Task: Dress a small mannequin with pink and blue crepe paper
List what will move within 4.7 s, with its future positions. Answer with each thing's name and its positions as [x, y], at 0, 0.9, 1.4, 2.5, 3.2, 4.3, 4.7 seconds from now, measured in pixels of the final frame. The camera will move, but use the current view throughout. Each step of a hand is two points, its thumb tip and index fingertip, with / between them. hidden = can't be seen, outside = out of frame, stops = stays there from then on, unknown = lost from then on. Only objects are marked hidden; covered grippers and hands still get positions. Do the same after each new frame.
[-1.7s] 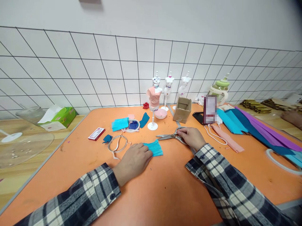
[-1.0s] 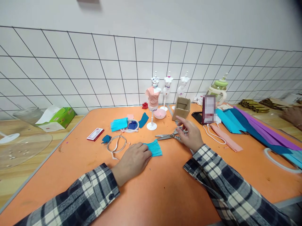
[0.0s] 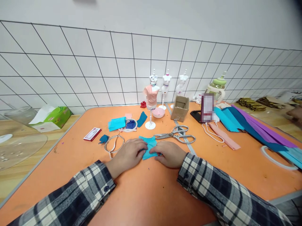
small turquoise crepe paper piece: [149, 148] [149, 148] [149, 146] [150, 148] [149, 150] [151, 154] [152, 155]
left hand: [145, 151]/[148, 151] [151, 162]/[147, 161] [148, 157]/[149, 158] [148, 155]/[148, 156] [149, 155]/[148, 157] [147, 154]/[150, 151] [148, 155]/[149, 156]

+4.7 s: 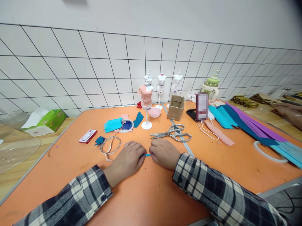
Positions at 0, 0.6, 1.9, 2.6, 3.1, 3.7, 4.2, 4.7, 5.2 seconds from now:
small turquoise crepe paper piece: [148, 155] [147, 155] [142, 143] [143, 142] [148, 144] [149, 145] [147, 144] [145, 151] [141, 152]
left hand: [144, 155]/[146, 156] [144, 154]/[147, 157] [140, 145]/[141, 147] [141, 144]/[142, 146] [145, 148]/[145, 151] [146, 150]/[147, 155] [145, 148]/[144, 152] [144, 151]/[146, 154] [145, 151]/[147, 154]
right hand: [152, 153]/[153, 154] [150, 153]/[149, 152] [169, 131]/[167, 130] [145, 155]/[146, 150] [143, 149]/[146, 147] [144, 151]/[147, 148] [145, 150]/[148, 140] [147, 159]/[142, 149] [147, 152]/[148, 152]

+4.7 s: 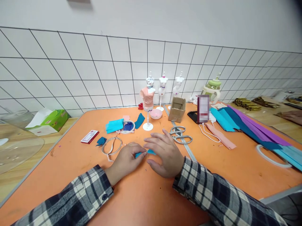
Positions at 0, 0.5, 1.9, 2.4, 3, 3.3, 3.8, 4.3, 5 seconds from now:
small turquoise crepe paper piece: [146, 153] [142, 153] [147, 142] [152, 162] [144, 160] [141, 149] [147, 145] [147, 145] [148, 149]
left hand: [146, 153]/[148, 155] [147, 152]/[148, 155] [144, 145]/[144, 146] [145, 159]/[147, 161] [146, 161]/[146, 164] [143, 149]/[143, 152] [142, 148]/[143, 149] [145, 146]/[145, 150] [145, 150]/[146, 155]
right hand: [149, 161]/[144, 150] [149, 153]/[149, 153] [146, 150]/[146, 150] [147, 159]/[149, 157] [148, 159]/[149, 160] [149, 154]/[146, 154] [147, 148]/[146, 152] [146, 148]/[149, 151] [145, 154]/[146, 144]

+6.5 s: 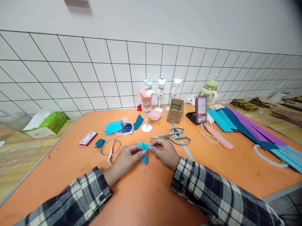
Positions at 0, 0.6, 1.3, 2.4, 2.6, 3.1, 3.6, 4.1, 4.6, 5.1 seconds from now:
small turquoise crepe paper piece: [144, 151] [145, 155] [143, 150] [146, 149] [146, 150] [148, 148] [149, 146] [147, 149] [140, 124] [138, 123]
small mannequin with pink paper bodice: [146, 107] [146, 107] [146, 107] [146, 107] [146, 107] [146, 107] [146, 107] [137, 110] [138, 116] [138, 117]
left hand: [148, 152]/[147, 154] [149, 155]/[147, 159] [143, 148]/[147, 148] [149, 151]/[147, 153] [149, 152]/[147, 154] [149, 154]/[149, 156] [148, 118]/[141, 111] [143, 128]/[143, 126] [144, 135]/[145, 137] [144, 134]/[145, 138]
right hand: [149, 148]/[151, 149] [148, 149]/[150, 152] [147, 153]/[148, 154] [148, 150]/[149, 150] [148, 152]/[148, 148] [147, 149]/[148, 146] [147, 149]/[150, 145] [146, 150]/[149, 146] [140, 125]/[140, 124] [141, 125]/[141, 124]

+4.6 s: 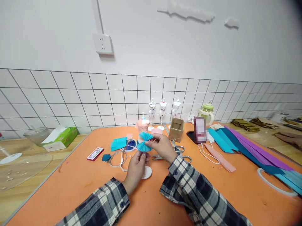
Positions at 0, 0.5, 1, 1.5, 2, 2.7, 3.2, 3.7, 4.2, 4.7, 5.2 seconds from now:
small mannequin with pink paper bodice: [144, 135] [144, 136] [145, 137] [146, 137] [146, 137] [146, 138] [148, 138] stops
left hand: [148, 152]/[149, 155] [148, 152]/[149, 155] [149, 153]/[149, 153] [150, 153]/[149, 156] [150, 153]/[150, 157] [150, 154]/[150, 159] [151, 156]/[151, 160] [151, 157]/[152, 162] [151, 157]/[152, 162] [152, 156]/[152, 159] [153, 155]/[151, 160]
right hand: [145, 143]/[145, 142] [146, 143]/[146, 142] [148, 139]/[148, 140] [148, 140]/[148, 140] [148, 141]/[148, 141] [147, 141]/[149, 131] [147, 142]/[149, 135] [147, 144]/[149, 137] [147, 143]/[150, 136] [150, 141]/[156, 136] [150, 141]/[152, 141]

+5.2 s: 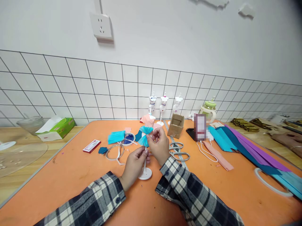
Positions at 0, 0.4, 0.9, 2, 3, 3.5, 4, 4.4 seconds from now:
small turquoise crepe paper piece: [145, 136] [145, 135] [145, 137] [142, 140] [141, 140] [146, 147] [141, 142] [140, 141]
small mannequin with pink paper bodice: [147, 132] [147, 133] [147, 133] [145, 136] [143, 135] [142, 151] [143, 138] [141, 137]
left hand: [150, 150]/[148, 154] [151, 151]/[149, 154] [150, 150]/[150, 155] [144, 146]/[145, 151] [142, 139]/[142, 153] [149, 146]/[148, 150] [144, 142]/[143, 152] [142, 142]/[142, 150]
right hand: [148, 136]/[151, 136] [150, 136]/[148, 134] [148, 138]/[147, 132] [150, 135]/[151, 133] [154, 135]/[152, 132] [149, 142]/[149, 141] [150, 137]/[151, 136] [149, 137]/[150, 136]

